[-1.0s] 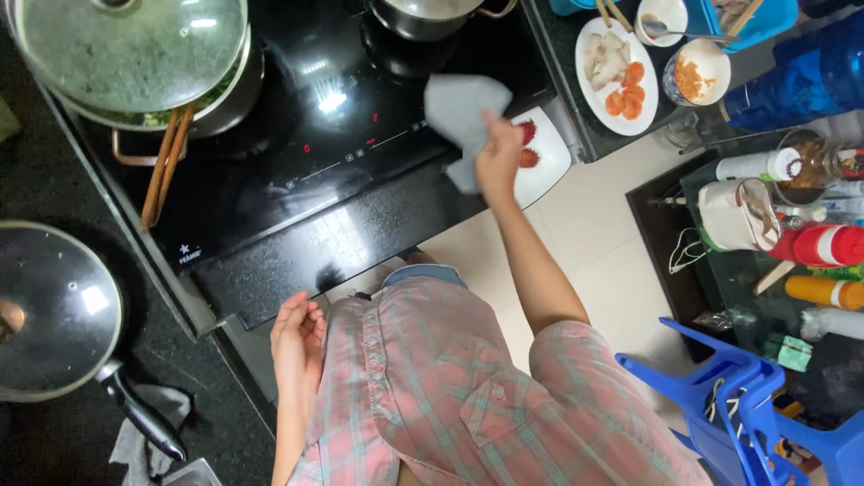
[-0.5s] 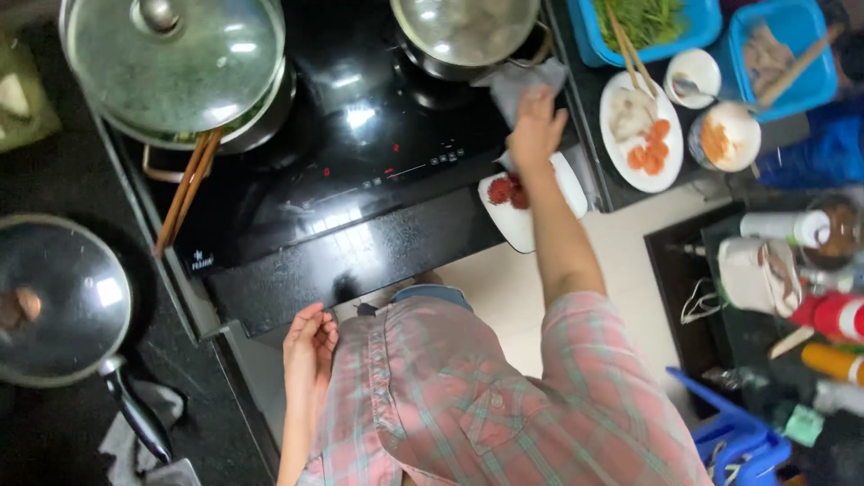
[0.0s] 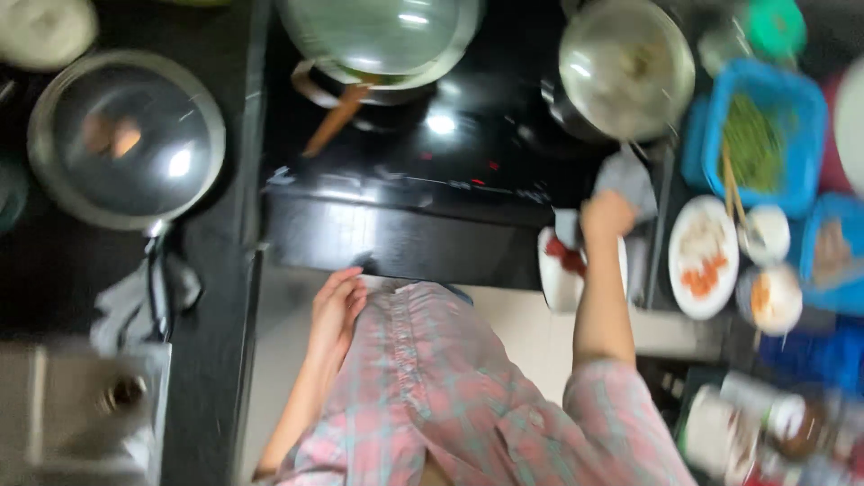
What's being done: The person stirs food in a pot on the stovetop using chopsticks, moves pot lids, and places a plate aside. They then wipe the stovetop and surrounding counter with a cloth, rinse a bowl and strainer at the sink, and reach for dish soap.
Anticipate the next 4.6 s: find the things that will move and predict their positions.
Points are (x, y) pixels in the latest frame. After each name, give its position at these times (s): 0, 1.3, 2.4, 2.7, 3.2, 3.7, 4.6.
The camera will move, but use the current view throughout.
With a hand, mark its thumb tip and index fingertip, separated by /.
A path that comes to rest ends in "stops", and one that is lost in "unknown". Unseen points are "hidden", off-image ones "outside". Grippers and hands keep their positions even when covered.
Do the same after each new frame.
light grey wiping cloth: (622, 186) (354, 217) (344, 215) hidden hidden hidden hidden
left hand: (352, 282)/(358, 272) (341, 369)/(339, 361) (312, 387)/(307, 380) (309, 402)/(308, 394) (284, 427)/(279, 418) (295, 438)/(290, 427) (299, 445)/(295, 435)
right hand: (590, 202)/(601, 205) (376, 223)/(359, 216) (365, 230)/(344, 209) (310, 248)/(312, 240) (55, 287)/(53, 288) outside outside

